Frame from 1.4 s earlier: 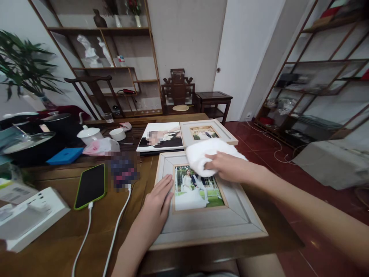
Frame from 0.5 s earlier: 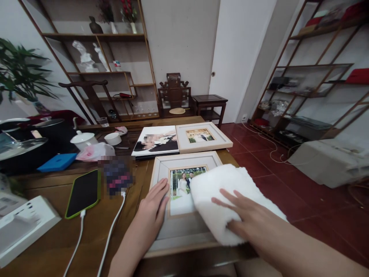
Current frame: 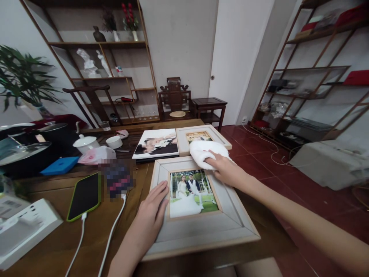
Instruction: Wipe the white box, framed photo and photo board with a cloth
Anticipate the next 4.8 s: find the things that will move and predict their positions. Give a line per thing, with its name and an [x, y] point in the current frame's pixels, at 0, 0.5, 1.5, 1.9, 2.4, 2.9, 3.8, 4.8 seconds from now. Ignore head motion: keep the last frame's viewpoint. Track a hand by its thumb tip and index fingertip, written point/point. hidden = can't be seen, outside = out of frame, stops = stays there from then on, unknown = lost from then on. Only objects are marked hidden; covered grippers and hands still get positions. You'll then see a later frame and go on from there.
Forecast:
white fluffy cloth: [209, 154] [231, 218] [218, 210] [212, 163] [224, 233] [208, 156] [214, 175] [204, 187]
right hand: [220, 169]/[203, 163] [241, 246]/[223, 245] [222, 241]/[205, 237] [217, 177]/[198, 173] [214, 267]/[206, 269] [211, 170]/[194, 166] [215, 196]/[200, 194] [210, 215]/[191, 210]

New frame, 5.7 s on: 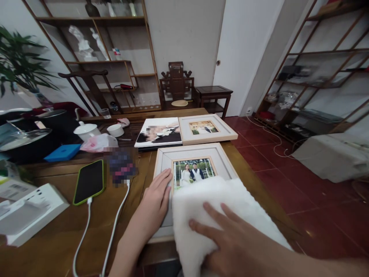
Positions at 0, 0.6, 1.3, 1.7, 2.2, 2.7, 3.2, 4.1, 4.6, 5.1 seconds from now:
white fluffy cloth: [220, 222] [201, 148] [208, 169] [189, 176] [237, 198] [186, 148] [217, 149] [235, 200] [212, 147] [237, 214]
left hand: [170, 187]/[175, 175] [170, 188]/[174, 175] [169, 187]/[172, 170] [159, 183]/[157, 163] [172, 187]/[171, 171] [172, 189]/[175, 176] [172, 190]/[174, 179] [172, 189]/[175, 174] stops
right hand: [209, 258]/[202, 265] [205, 162]/[186, 161] [209, 194]/[189, 185] [172, 202]/[166, 200] [225, 227]/[212, 231] [187, 161]/[174, 163] [219, 159]/[207, 164] [239, 229]/[216, 222] [218, 163]/[202, 159] [244, 247]/[221, 242]

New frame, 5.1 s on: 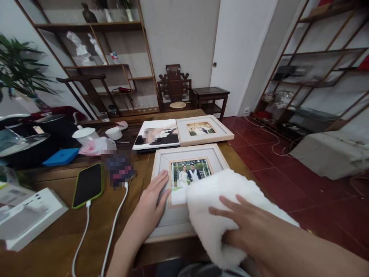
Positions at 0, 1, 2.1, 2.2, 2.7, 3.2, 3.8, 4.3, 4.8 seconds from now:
white fluffy cloth: [234, 213] [239, 212] [234, 200] [226, 179] [229, 190] [218, 161] [226, 202] [215, 151] [215, 163]
left hand: [171, 190]/[171, 176] [171, 188]/[170, 175] [171, 190]/[172, 175] [171, 190]/[172, 175] [170, 188]/[171, 175] [170, 189]/[173, 176] [170, 188]/[172, 176] [169, 184]/[172, 175] [169, 181]/[172, 172]
right hand: [240, 244]/[218, 241] [236, 247]/[225, 242] [237, 234]/[221, 233] [236, 208]/[216, 206] [227, 222]/[214, 217] [222, 181]/[203, 173] [231, 245]/[209, 231] [220, 169]/[201, 160] [221, 181]/[201, 178]

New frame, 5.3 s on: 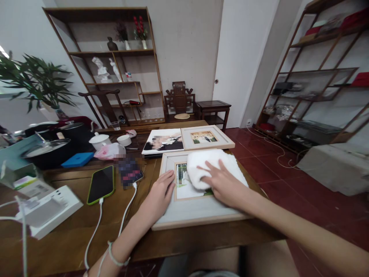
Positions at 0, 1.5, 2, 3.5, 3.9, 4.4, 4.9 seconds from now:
white fluffy cloth: [214, 169] [228, 197] [214, 162] [217, 205] [204, 169] [212, 195] [198, 141]
left hand: [174, 182]/[178, 175] [174, 183]/[178, 176] [175, 183]/[178, 176] [173, 184]/[177, 176] [171, 181]/[173, 168] [168, 178]/[170, 169] [177, 185]/[179, 176]
right hand: [219, 186]/[199, 181] [231, 229]/[206, 219] [215, 179]/[198, 172] [221, 241]/[199, 232] [203, 187]/[184, 177] [207, 228]/[194, 222] [210, 160]/[192, 152]

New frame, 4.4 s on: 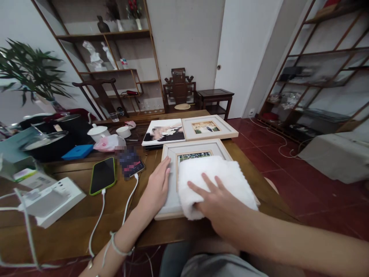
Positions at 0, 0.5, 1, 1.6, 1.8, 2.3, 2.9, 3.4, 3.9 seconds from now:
white fluffy cloth: [214, 185] [201, 129] [199, 147] [216, 143] [223, 157] [224, 160] [240, 199] [216, 146] [234, 203]
left hand: [170, 169]/[171, 159] [178, 175]/[181, 167] stops
right hand: [209, 216]/[197, 211] [213, 149]/[194, 141] [204, 156]/[190, 159] [225, 153]/[210, 150] [234, 170]/[214, 171] [232, 178]/[211, 172] [242, 225]/[222, 221] [222, 161]/[202, 154] [240, 239]/[215, 229]

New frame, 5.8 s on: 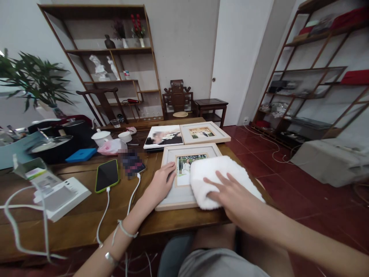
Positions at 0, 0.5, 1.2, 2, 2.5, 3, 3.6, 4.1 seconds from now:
white fluffy cloth: [223, 181] [208, 154] [206, 197] [205, 172] [205, 168] [205, 160] [204, 161] [202, 173]
right hand: [230, 205]/[206, 197] [212, 166]/[193, 161] [219, 223]/[189, 216] [212, 187]/[194, 189] [214, 185]/[193, 182] [211, 174]/[193, 174] [208, 177]/[188, 171] [204, 194]/[184, 189]

